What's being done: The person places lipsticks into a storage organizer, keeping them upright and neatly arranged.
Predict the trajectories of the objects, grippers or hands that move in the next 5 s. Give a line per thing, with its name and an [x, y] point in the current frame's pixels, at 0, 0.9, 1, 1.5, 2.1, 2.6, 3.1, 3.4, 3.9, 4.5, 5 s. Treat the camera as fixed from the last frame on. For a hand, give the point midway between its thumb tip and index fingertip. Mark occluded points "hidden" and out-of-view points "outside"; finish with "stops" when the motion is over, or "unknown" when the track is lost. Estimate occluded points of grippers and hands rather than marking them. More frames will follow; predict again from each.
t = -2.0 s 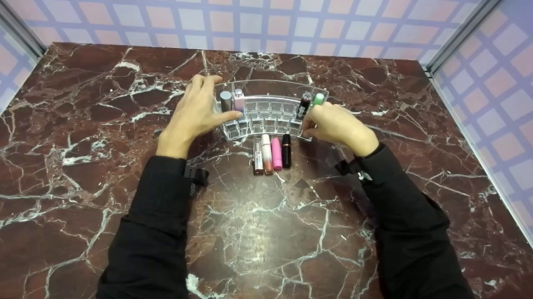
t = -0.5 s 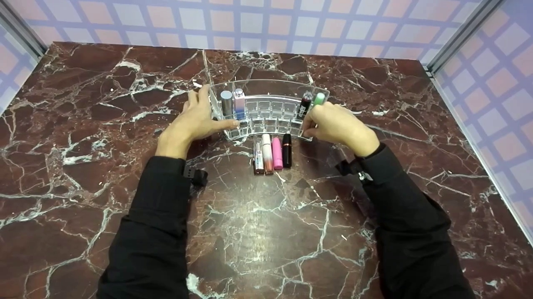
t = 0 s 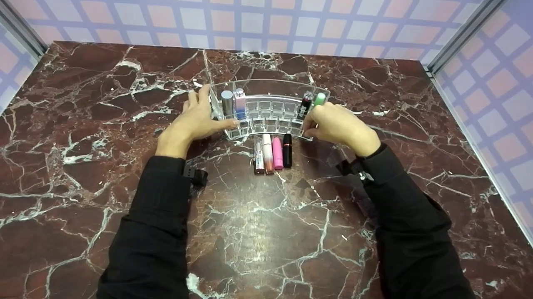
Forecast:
black lipstick with gold band: [287, 150] [287, 150] [287, 150] [289, 152] [294, 153] [294, 153] [295, 153] [292, 154] [289, 148] [283, 134] [282, 122]
right hand: [302, 132] [289, 139] [288, 139] [291, 141] [294, 143] [294, 144] [294, 144] [292, 145] [288, 139] [282, 126] [284, 117]

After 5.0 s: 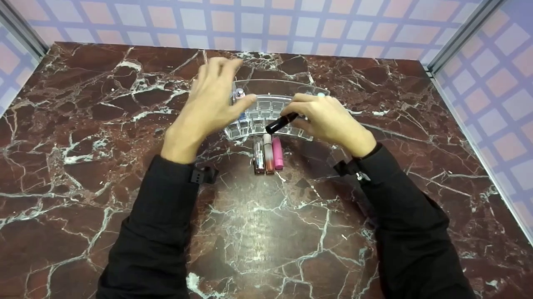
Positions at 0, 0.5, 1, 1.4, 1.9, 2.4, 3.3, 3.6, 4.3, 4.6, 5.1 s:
black lipstick with gold band: [281, 122] [280, 117] [277, 114] [274, 108] [272, 108] [272, 109] [273, 114] [273, 113] [275, 114] [278, 116] [284, 116]
left hand: [243, 75] [272, 108] [264, 120] [259, 112] [257, 114] [255, 114] [256, 127] [259, 128] [264, 133] [267, 137] [280, 138]
right hand: [284, 117] [283, 113] [282, 112] [284, 107] [284, 107] [284, 108] [283, 106] [284, 104] [284, 103] [284, 103] [285, 99]

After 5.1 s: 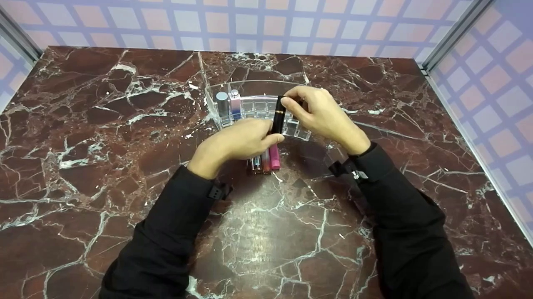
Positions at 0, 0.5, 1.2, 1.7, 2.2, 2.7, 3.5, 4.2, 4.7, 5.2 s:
black lipstick with gold band: [279, 116] [281, 117] [283, 120] [282, 119] [283, 118] [288, 103] stops
left hand: [276, 138] [279, 138] [280, 141] [280, 140] [279, 139] [258, 122] [229, 123] [218, 127] stops
right hand: [280, 99] [280, 99] [278, 103] [278, 100] [280, 98] [286, 86] stops

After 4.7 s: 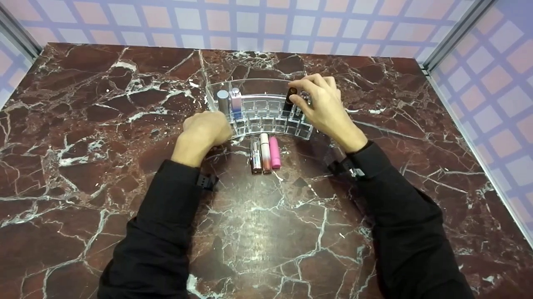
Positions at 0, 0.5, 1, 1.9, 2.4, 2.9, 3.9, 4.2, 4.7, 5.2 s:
left hand: [218, 129] [218, 128] [218, 129] [218, 130] [217, 129] [219, 129] [234, 119] [247, 130] [251, 142] [243, 144]
right hand: [286, 88] [288, 84] [301, 77] [309, 128] [307, 130] stops

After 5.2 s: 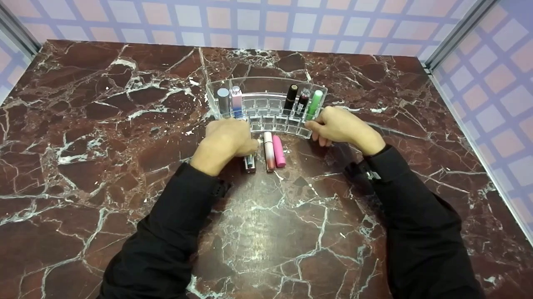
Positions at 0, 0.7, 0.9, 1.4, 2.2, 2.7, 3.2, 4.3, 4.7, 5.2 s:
silver lipstick with clear cap: [249, 155] [248, 155] [248, 155] [249, 155] [259, 140] [269, 127] [283, 113] [283, 108] [283, 111] [282, 112]
white and coral lip gloss tube: [269, 151] [281, 151] [286, 151] [291, 152] stops
hot pink lipstick: [279, 151] [297, 148] [304, 146] [309, 145] stops
left hand: [244, 143] [246, 143] [247, 143] [248, 142] [254, 127] [259, 115] [272, 107] [274, 102] stops
right hand: [307, 130] [308, 130] [308, 130] [308, 130] [309, 129] [299, 124] [288, 128] [289, 123] [288, 126] [287, 129]

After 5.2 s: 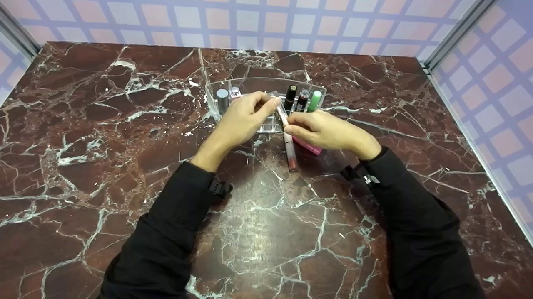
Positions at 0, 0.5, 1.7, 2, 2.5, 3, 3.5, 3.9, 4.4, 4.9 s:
silver lipstick with clear cap: [281, 113] [280, 115] [278, 118] [278, 117] [278, 118] [278, 117] [277, 112] [270, 101] [261, 88] [256, 91]
left hand: [276, 101] [275, 103] [278, 105] [279, 105] [279, 103] [279, 103] [277, 97] [269, 86] [259, 82] [253, 85]
right hand: [286, 129] [285, 132] [282, 138] [281, 138] [280, 137] [281, 136] [286, 127] [294, 125] [300, 129] [299, 130]

